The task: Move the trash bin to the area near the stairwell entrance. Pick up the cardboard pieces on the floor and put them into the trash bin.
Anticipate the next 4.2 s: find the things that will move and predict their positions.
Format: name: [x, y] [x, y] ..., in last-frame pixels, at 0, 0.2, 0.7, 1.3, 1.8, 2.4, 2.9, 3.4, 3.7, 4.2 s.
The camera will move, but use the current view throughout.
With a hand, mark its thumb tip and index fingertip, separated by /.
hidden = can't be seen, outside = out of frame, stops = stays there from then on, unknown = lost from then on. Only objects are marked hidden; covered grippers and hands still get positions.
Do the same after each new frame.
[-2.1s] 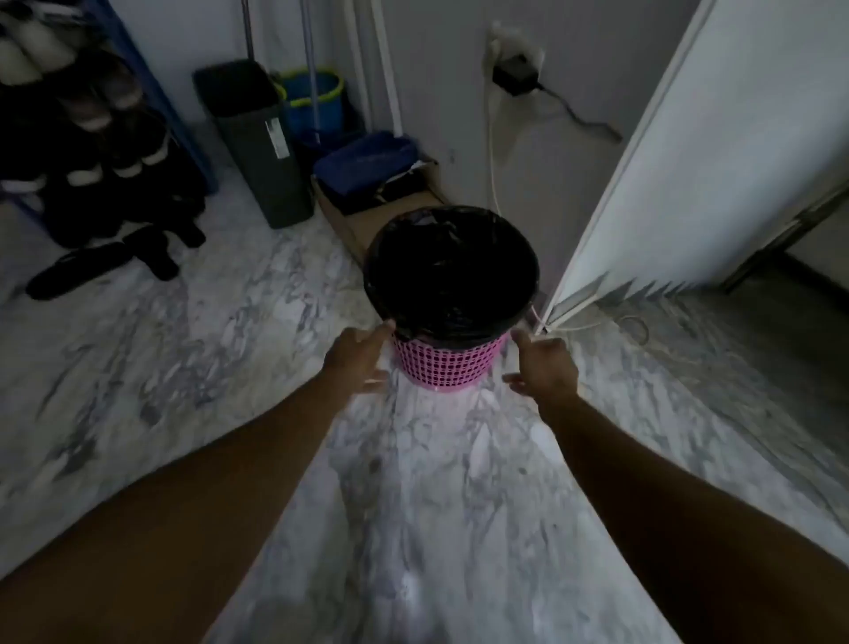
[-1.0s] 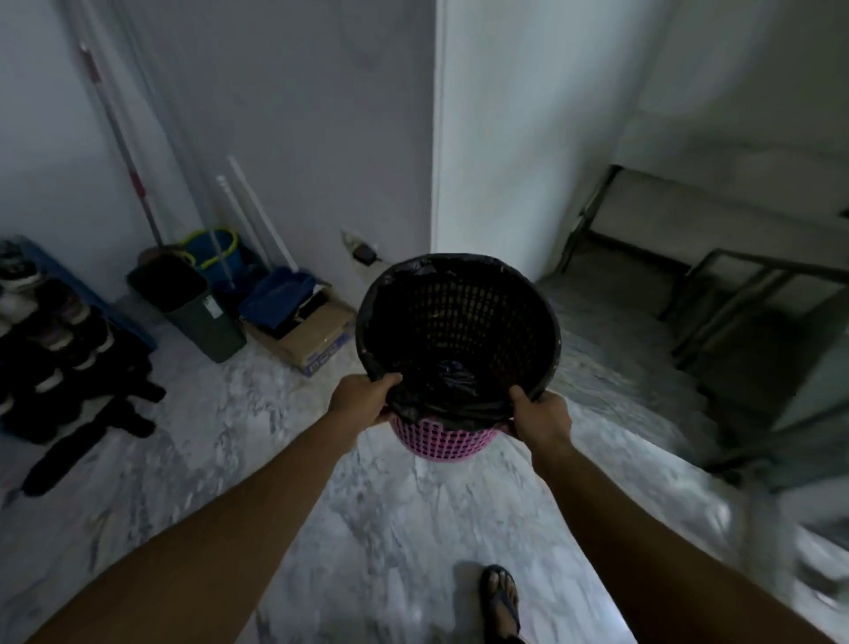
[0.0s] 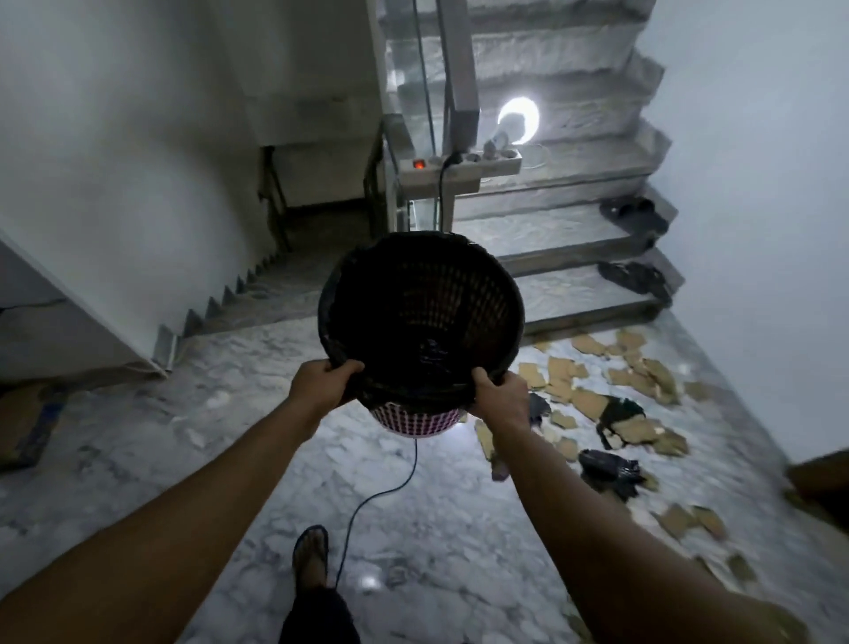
pink trash bin with black liner: [421, 332] [481, 343] [499, 369] [435, 380] [406, 362] [392, 354] stops
cardboard piece with black plastic wrap: [492, 451] [492, 451] [492, 451] [492, 451] [492, 451] [492, 451] [493, 437] [505, 421] stops
small cardboard scraps: hidden hidden hidden hidden [462, 415] [462, 415] [467, 416] [469, 400] [476, 389] [482, 372]
left hand: [362, 364]/[359, 369] [427, 373]/[424, 378] [458, 390]/[456, 397] [418, 409]/[419, 413] [390, 392]/[396, 399] [464, 431]/[462, 422] [466, 419]/[468, 415] [467, 402]/[470, 399] [476, 390]/[479, 387] [484, 375]/[483, 374]
right hand: [475, 369]/[476, 382] [542, 383]/[541, 398] [542, 401]/[542, 410] [472, 403]/[472, 408] [449, 381]/[449, 390] [498, 444]/[506, 429] [483, 435]/[490, 424] [500, 415]/[512, 404] [502, 420]/[507, 415] [502, 417]/[508, 418]

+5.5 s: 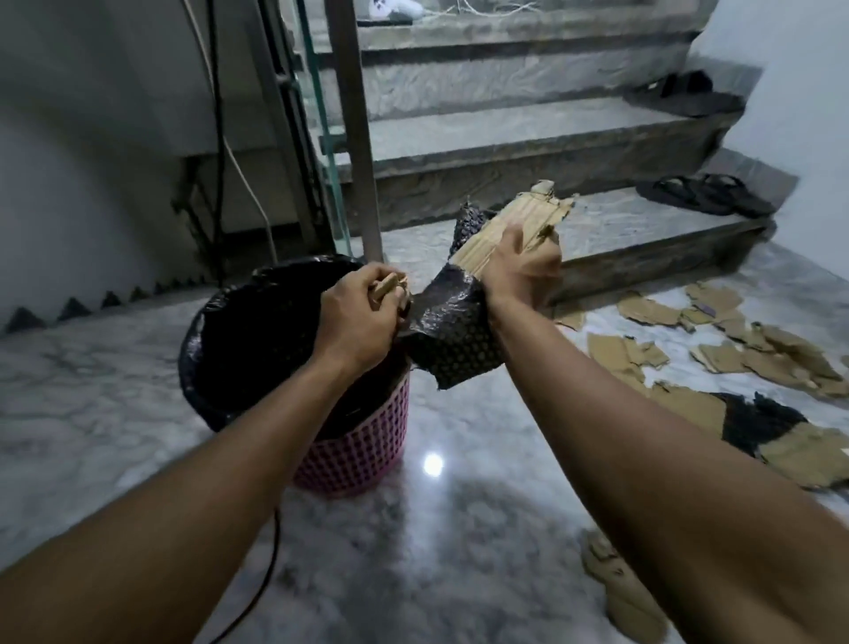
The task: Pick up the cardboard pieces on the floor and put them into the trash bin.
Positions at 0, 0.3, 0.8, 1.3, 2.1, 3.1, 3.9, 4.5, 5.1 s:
pink trash bin with black liner: [295, 365] [295, 365] [330, 376] [378, 377] [423, 384] [441, 358] stops
cardboard piece with black plastic wrap: [478, 281] [344, 310] [347, 340] [347, 340] [347, 340] hidden hidden hidden hidden
small cardboard scraps: [387, 287] [297, 366] hidden hidden hidden hidden hidden hidden hidden
bunch of curled cardboard pieces: [604, 555] [604, 555] [604, 555] [604, 555] [604, 555] [604, 555] [587, 498] [618, 499] [619, 498]
bunch of flat corrugated cardboard pieces: [634, 604] [634, 604] [634, 604] [634, 604] [634, 604] [634, 604] [661, 563] [663, 516] [651, 443]
left hand: [399, 288]/[406, 280] [311, 360]/[308, 360] [232, 379]/[176, 362] [284, 394]/[243, 354] [331, 399]/[287, 353] [539, 540]/[536, 539] [600, 496]/[598, 483] [634, 494]/[626, 456] [621, 491]/[625, 488]
right hand: [525, 222]/[530, 235] [366, 263]/[379, 269] [406, 237]/[396, 253] [474, 268]/[459, 286] [568, 372]/[553, 373] [682, 557]/[688, 533] [670, 570]/[685, 553] [677, 530]/[699, 524] [660, 444]/[675, 455]

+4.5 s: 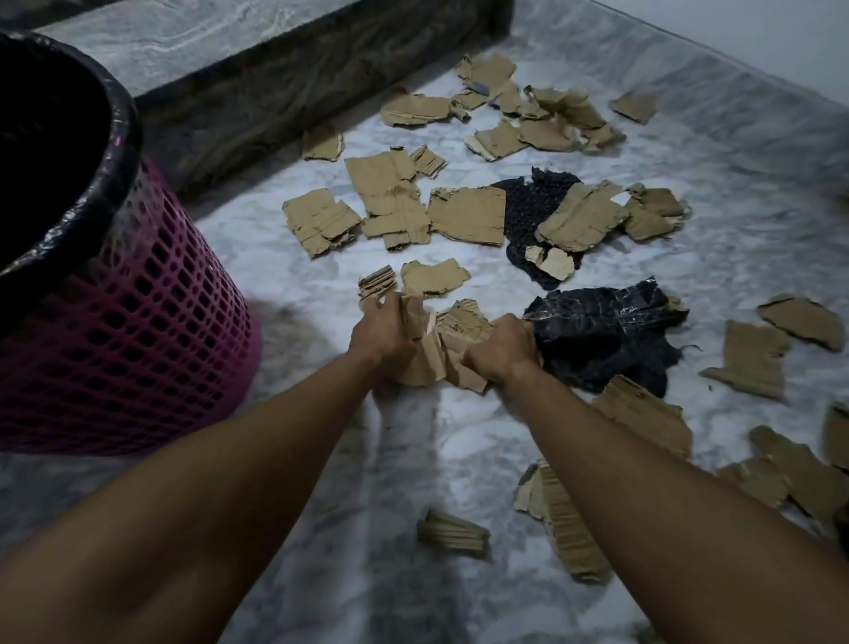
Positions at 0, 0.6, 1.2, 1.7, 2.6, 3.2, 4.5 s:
pink trash bin with black liner: [106, 259] [106, 259] [106, 259] [106, 259] [106, 259] [250, 252] [310, 209]
bunch of curled cardboard pieces: [415, 345] [413, 342] [383, 305] [406, 307] hidden hidden hidden
bunch of flat corrugated cardboard pieces: [463, 343] [435, 267] [430, 302] [484, 306] hidden hidden hidden
handful of crumpled cardboard scraps: [561, 518] [561, 518] [561, 518] [561, 518] hidden hidden [552, 503]
left hand: [415, 337]/[402, 295] [397, 340]/[403, 333] [379, 308]/[371, 271] [393, 312]/[401, 296] outside outside [485, 513]/[464, 520]
right hand: [467, 354]/[490, 336] [431, 265]/[457, 271] [433, 312]/[444, 299] [478, 312]/[500, 307] outside [183, 251]/[246, 265] [548, 545]/[519, 487]

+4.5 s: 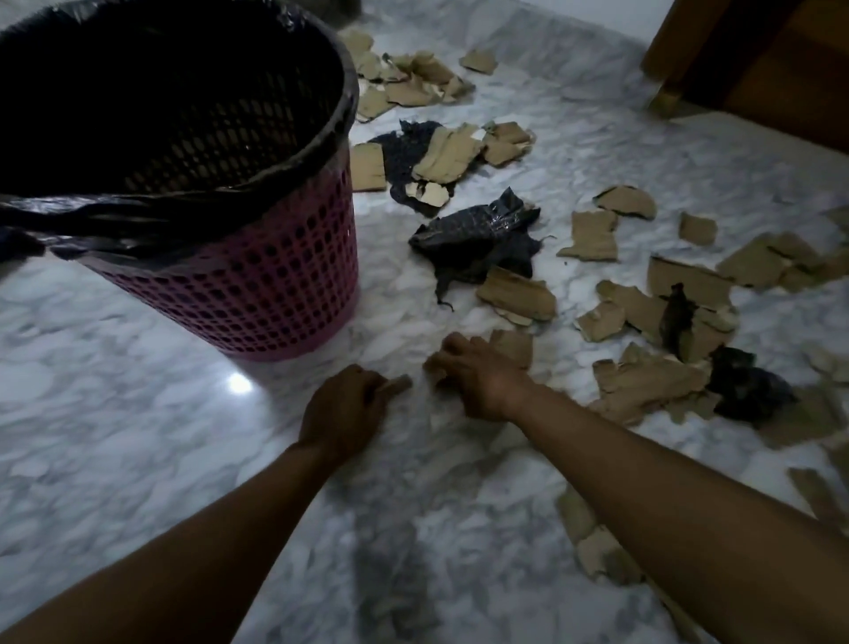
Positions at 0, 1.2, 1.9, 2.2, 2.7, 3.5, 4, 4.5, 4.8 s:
pink trash bin with black liner: [199, 179] [199, 179] [199, 179] [199, 179] [199, 179] [199, 179] [273, 214] [392, 194] [448, 241]
bunch of cardboard and crumpled black plastic: [478, 243] [488, 277] [458, 292] [449, 297] [495, 313] hidden hidden hidden hidden
handful of crumpled cardboard scraps: [458, 372] [525, 371] [519, 323] [522, 341] [555, 340] [191, 22] hidden hidden hidden
left hand: [399, 382]/[387, 398] [514, 329]/[519, 317] [454, 292]/[449, 287] [439, 332]/[438, 316] [479, 344]/[474, 331] [163, 101]/[147, 75] outside [177, 171]/[137, 139] [234, 191]/[248, 195]
right hand: [460, 402]/[430, 366] [527, 377]/[526, 374] [515, 335]/[522, 326] [510, 353]/[518, 345] [537, 345]/[554, 341] [145, 29]/[243, 38] [270, 107]/[349, 137] [478, 184]/[510, 197] [602, 242]/[600, 287]

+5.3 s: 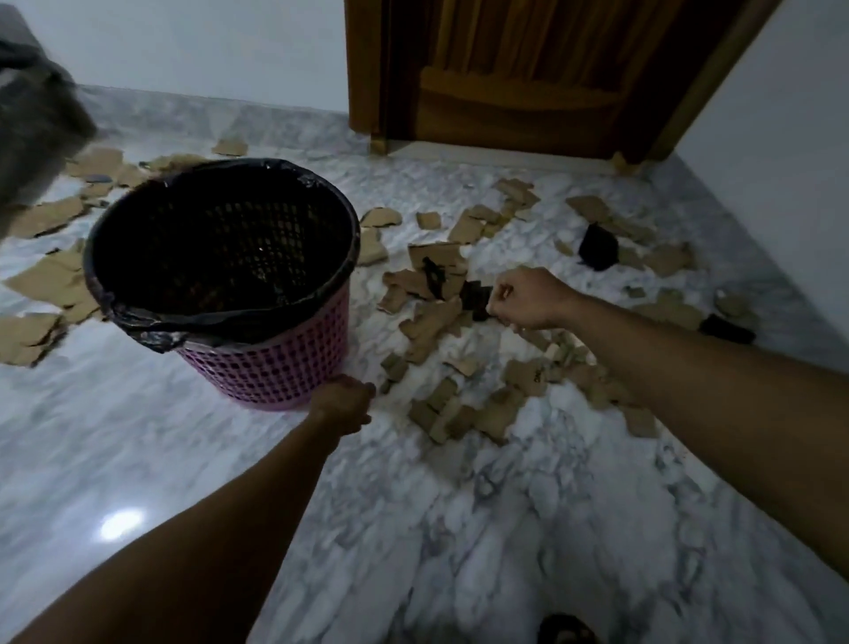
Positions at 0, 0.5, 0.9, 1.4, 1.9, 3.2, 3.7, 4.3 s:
bunch of torn cardboard strips: [427, 365] [427, 365] [448, 384] [455, 363] [447, 324] [455, 352] [432, 334] [348, 130]
bunch of torn cardboard pieces: [484, 417] [490, 416] [504, 406] [509, 378] [499, 373] [454, 396] [481, 382] [405, 162]
left hand: [371, 388]/[368, 397] [470, 403]/[426, 355] [459, 407]/[449, 396] [459, 386]/[454, 373] [448, 350]/[423, 327] [450, 366]/[435, 355] [426, 348]/[423, 356] [345, 177]/[335, 175]
right hand: [490, 304]/[498, 312] [485, 438]/[493, 397] [504, 412]/[509, 414] [504, 390]/[510, 370] [493, 385]/[499, 358] [461, 408]/[457, 378] [478, 395]/[480, 377] [384, 190]/[384, 155]

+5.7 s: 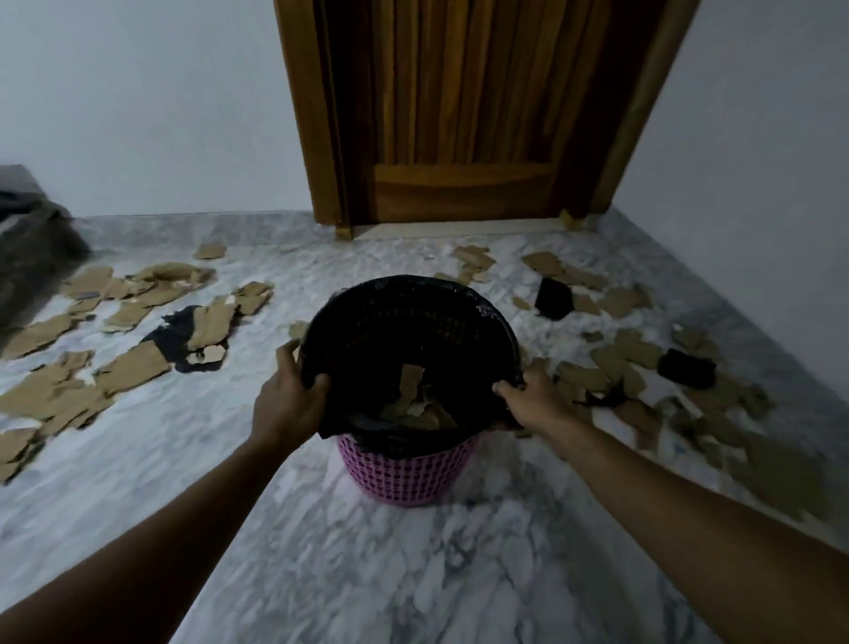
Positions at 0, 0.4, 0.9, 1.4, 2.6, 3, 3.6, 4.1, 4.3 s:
pink trash bin with black liner: [409, 385] [391, 374] stops
bunch of small cardboard fragments: [566, 432] [566, 432] [566, 432] [569, 423] [569, 434] [553, 450] [549, 445] [589, 393] [604, 336]
left hand: [323, 372]/[299, 345] [436, 488]/[436, 498] [564, 464]/[541, 449] [595, 443]/[549, 386] [562, 452]/[552, 451] [563, 475]/[546, 449] [550, 471]/[541, 448] [579, 425]/[579, 398] [594, 363]/[595, 345]
right hand: [491, 379]/[505, 388] [616, 375]/[621, 382] [668, 487]/[660, 461] [591, 451]/[573, 410] [590, 434]/[598, 434] [563, 423]/[563, 411] [560, 427]/[564, 423] [607, 374]/[611, 379] [616, 321]/[616, 320]

